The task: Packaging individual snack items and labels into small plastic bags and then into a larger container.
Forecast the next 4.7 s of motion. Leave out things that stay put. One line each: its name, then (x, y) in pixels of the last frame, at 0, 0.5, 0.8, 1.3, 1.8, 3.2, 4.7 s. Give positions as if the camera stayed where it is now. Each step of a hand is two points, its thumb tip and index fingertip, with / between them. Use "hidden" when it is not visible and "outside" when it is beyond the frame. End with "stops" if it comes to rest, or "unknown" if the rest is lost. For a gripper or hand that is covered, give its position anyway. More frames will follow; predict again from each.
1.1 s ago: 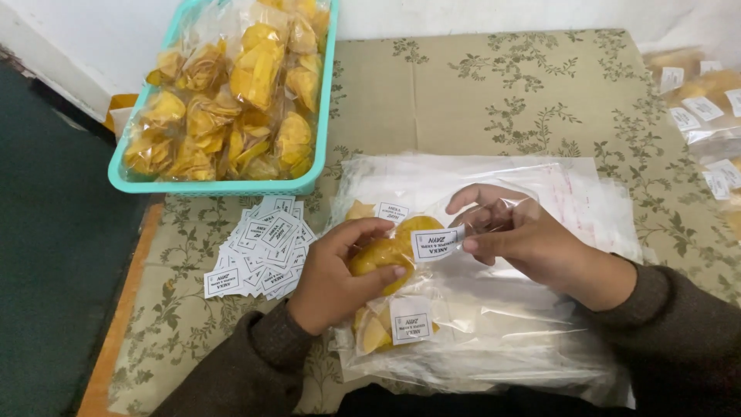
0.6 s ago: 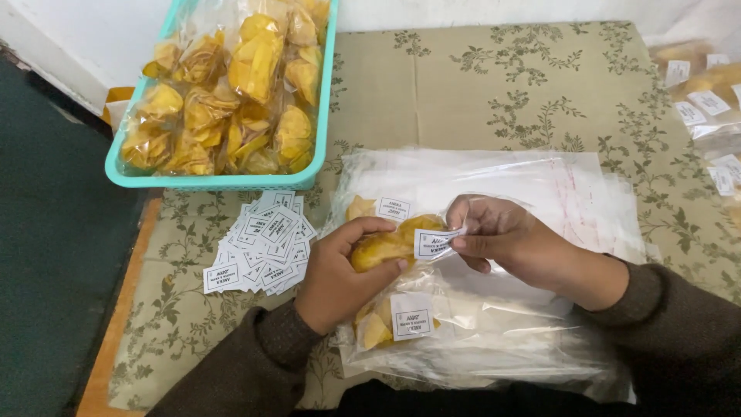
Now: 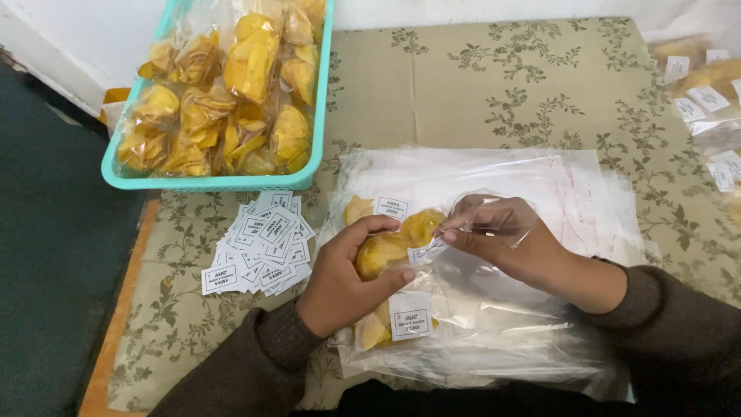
small clear bag of yellow chips: (405, 243) (403, 242) (410, 235) (421, 252) (426, 272) (436, 243) hidden
white printed paper label: (428, 249) (417, 254) (415, 243) (426, 263) (436, 284) (460, 253) hidden
large clear plastic bag holding snack packets: (463, 270) (463, 270) (463, 270) (463, 270) (463, 270) (463, 270) (454, 255)
left hand: (410, 273)/(396, 226) (402, 266)/(396, 225) (393, 254)/(393, 220) (409, 284)/(400, 243) (399, 261)/(406, 260) (412, 288)/(393, 204) (527, 249)/(520, 245)
right hand: (440, 238)/(439, 237) (440, 249)/(435, 226) (501, 191)/(511, 185) (474, 232)/(463, 226) (467, 236)/(456, 246) (493, 210)/(480, 214) outside

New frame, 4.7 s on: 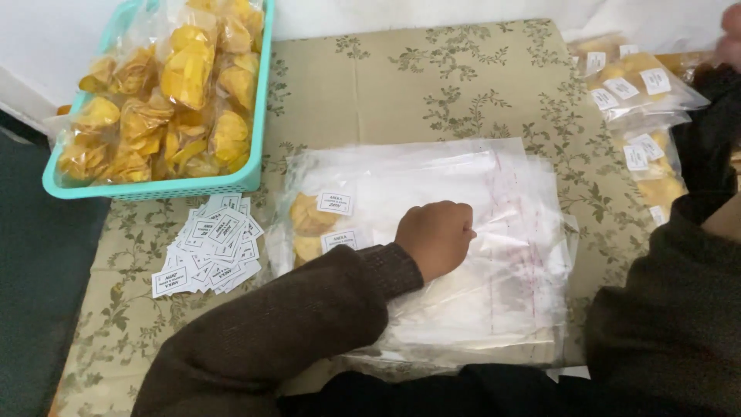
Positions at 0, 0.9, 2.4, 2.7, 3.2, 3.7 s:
small clear bag of yellow chips: hidden (467, 177) (364, 193) (371, 194) stops
white printed paper label: hidden (490, 187) (381, 188) (382, 192) (383, 186) (383, 186)
left hand: (467, 237)/(462, 234) (424, 203)/(421, 197) (385, 256)/(362, 189) (384, 256)/(369, 193) (384, 267)/(378, 203) (358, 227)/(347, 191)
right hand: outside/(708, 42) (498, 177)/(465, 168) (393, 191)/(384, 166) (423, 187)/(416, 161) (451, 202)/(420, 205) unknown

